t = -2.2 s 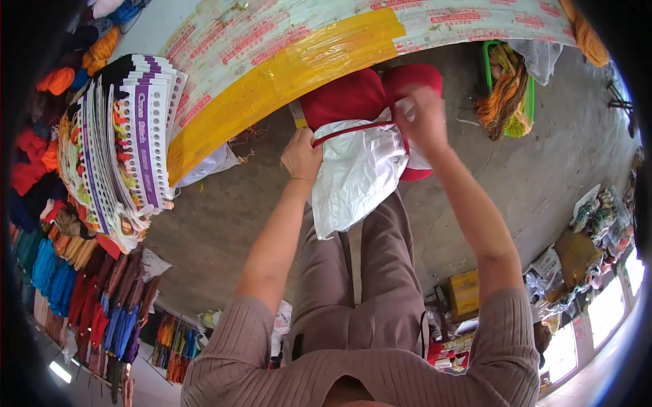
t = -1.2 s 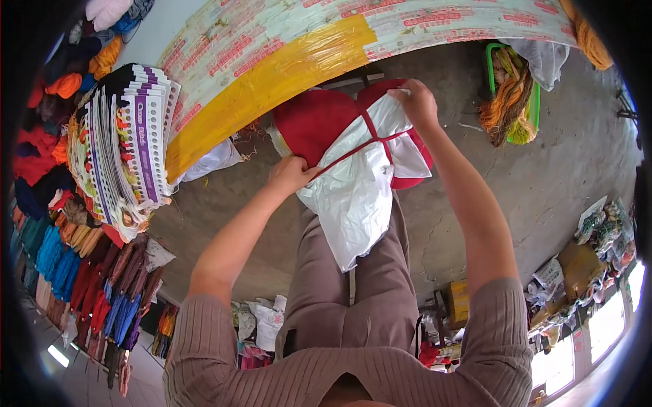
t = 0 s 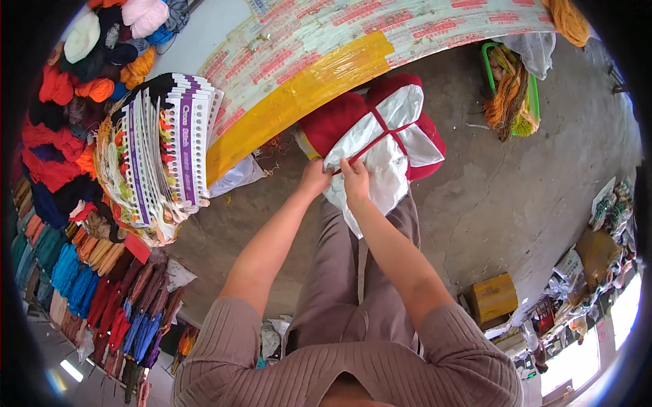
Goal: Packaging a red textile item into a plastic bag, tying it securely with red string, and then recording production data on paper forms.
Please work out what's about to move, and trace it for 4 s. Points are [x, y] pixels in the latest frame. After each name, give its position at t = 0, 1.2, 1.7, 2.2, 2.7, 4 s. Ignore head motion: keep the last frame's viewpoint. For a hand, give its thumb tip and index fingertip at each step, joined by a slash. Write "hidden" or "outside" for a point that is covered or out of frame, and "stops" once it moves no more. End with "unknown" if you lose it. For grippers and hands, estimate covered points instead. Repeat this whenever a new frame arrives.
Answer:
white plastic bag: [379, 158] [370, 166] [369, 152] [364, 155] [392, 151] [384, 156]
left hand: [336, 170]/[336, 167] [403, 112]/[410, 106] [398, 99]/[392, 91] [394, 95]/[384, 89] [399, 83]/[398, 79] [350, 166]/[338, 162]
right hand: [347, 163]/[347, 164] [414, 146]/[420, 146] [408, 133]/[406, 143] [407, 132]/[401, 141] [425, 139]/[426, 145] [363, 176]/[363, 172]

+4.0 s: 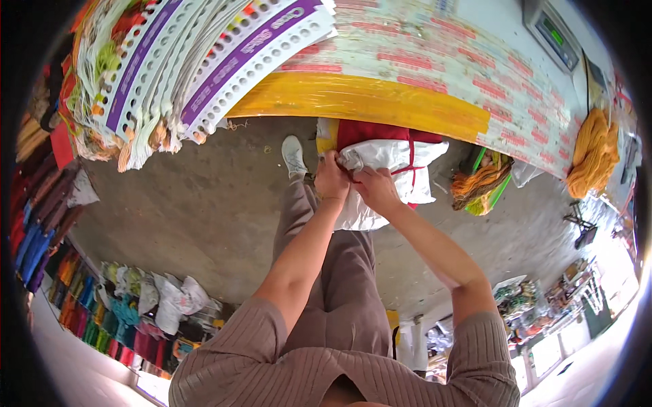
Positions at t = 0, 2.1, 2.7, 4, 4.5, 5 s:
white plastic bag: [385, 178] [378, 179] [374, 166] [374, 154] [364, 165] [378, 176]
red cushion: [385, 153] [385, 153] [385, 153] [375, 160] [372, 153] [384, 167]
left hand: [343, 167]/[335, 157] [385, 152]/[378, 135] [385, 102]/[384, 90] [381, 183]/[371, 185] [358, 201]/[353, 195] [334, 190]/[324, 191]
right hand: [357, 186]/[357, 181] [420, 161]/[427, 154] [414, 132]/[419, 129] [409, 198]/[401, 200] [391, 217]/[384, 213] [373, 145]/[382, 119]

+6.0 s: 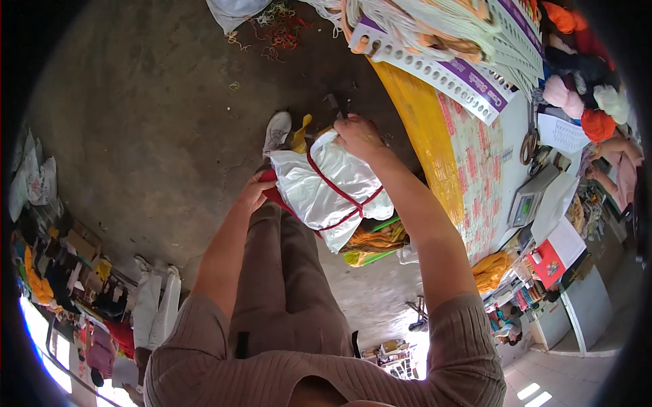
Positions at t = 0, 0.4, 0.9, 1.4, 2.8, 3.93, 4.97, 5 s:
white plastic bag: [328, 190] [327, 185] [325, 182] [342, 173] [318, 173] [318, 177] [338, 192] [338, 192]
left hand: [275, 182]/[277, 170] [269, 180]/[273, 162] [284, 163]/[282, 159] [294, 146]/[294, 140] [266, 133]/[271, 136] [276, 136]/[271, 131] [369, 194]/[369, 186] [369, 193]/[370, 184]
right hand: [336, 140]/[343, 133] [332, 124]/[339, 116] [350, 108]/[356, 113] [359, 94]/[366, 102] [337, 94]/[350, 80] [342, 213]/[342, 214] [340, 202]/[329, 201] [341, 202]/[330, 201]

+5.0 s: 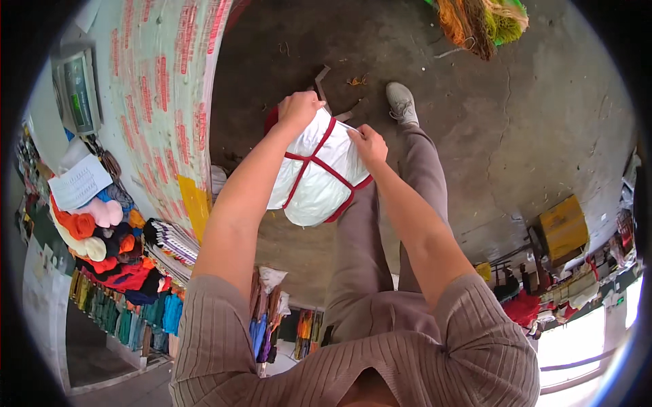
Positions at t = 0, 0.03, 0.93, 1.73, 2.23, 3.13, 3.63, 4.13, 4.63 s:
white plastic bag: [318, 168] [317, 169] [315, 172] [316, 181] [313, 182] [307, 176] [323, 172] [325, 143] [335, 148]
red cushion: [316, 163] [316, 163] [316, 163] [316, 163] [316, 163] [316, 163] [316, 163] [315, 140] [322, 145]
left hand: [325, 103]/[316, 105] [323, 102]/[314, 105] [335, 208]/[335, 206] [331, 200]/[327, 197] [325, 207]/[314, 205] [309, 202]/[304, 195] [324, 192]/[320, 187] [328, 190]/[323, 183] [323, 201]/[319, 190]
right hand: [351, 131]/[359, 135] [350, 131]/[359, 135] [261, 179]/[252, 174] [271, 164]/[273, 160] [274, 168]/[274, 166] [266, 162]/[265, 157] [263, 172]/[259, 165] [365, 120]/[383, 115] [376, 97]/[388, 97]

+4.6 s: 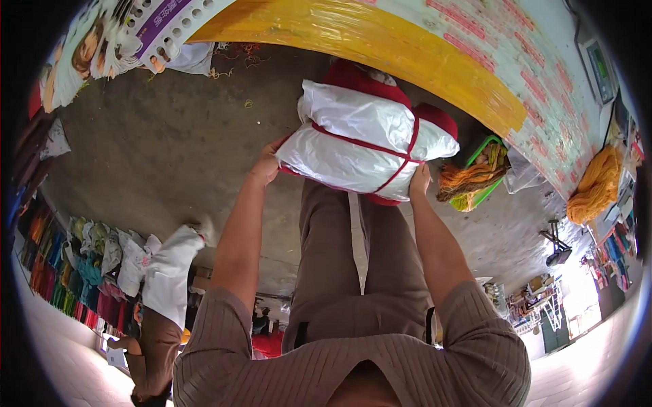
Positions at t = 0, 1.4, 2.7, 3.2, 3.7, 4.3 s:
white plastic bag: [362, 139] [366, 144] [406, 168] [401, 183] [438, 169] [438, 167]
red cushion: [369, 130] [372, 143] [410, 167] [404, 172] [436, 154] [455, 180]
red string: [407, 158] [407, 158] [428, 176] [420, 192] [436, 188] [461, 181]
left hand: [294, 152]/[297, 137] [281, 133]/[285, 135] [330, 157]/[325, 158] [351, 184]/[342, 171] [413, 158]/[404, 139] [373, 166]/[362, 164]
right hand: [421, 162]/[417, 167] [345, 92]/[353, 78] [441, 184]/[441, 174] [430, 199]/[441, 187] [444, 165]/[444, 159] [507, 209]/[510, 210]

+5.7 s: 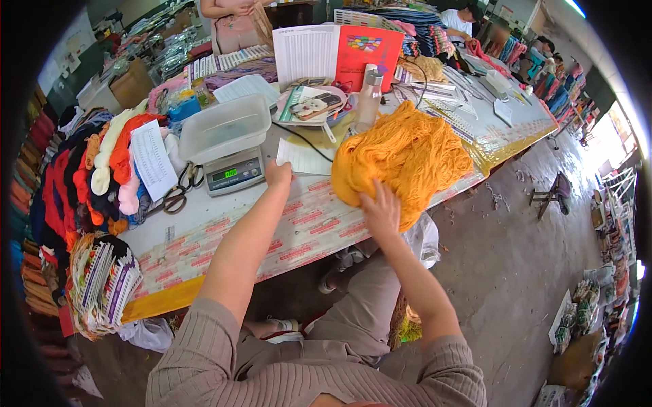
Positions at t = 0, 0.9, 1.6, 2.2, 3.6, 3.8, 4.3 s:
white printed label sheet: [303, 158] [243, 187] [243, 320] [241, 316] [219, 249] [229, 253] [229, 243]
left hand: [289, 165]/[285, 168] [184, 285]/[164, 253] [236, 286]/[235, 281] [243, 281]/[242, 278] [249, 227]/[245, 223] [235, 240]/[234, 229] [247, 263]/[241, 244]
right hand: [367, 207]/[364, 195] [270, 234]/[261, 226] [263, 296]/[262, 288] [253, 278]/[259, 279] [357, 120]/[361, 120] [355, 112]/[359, 115] [348, 113]/[350, 119]

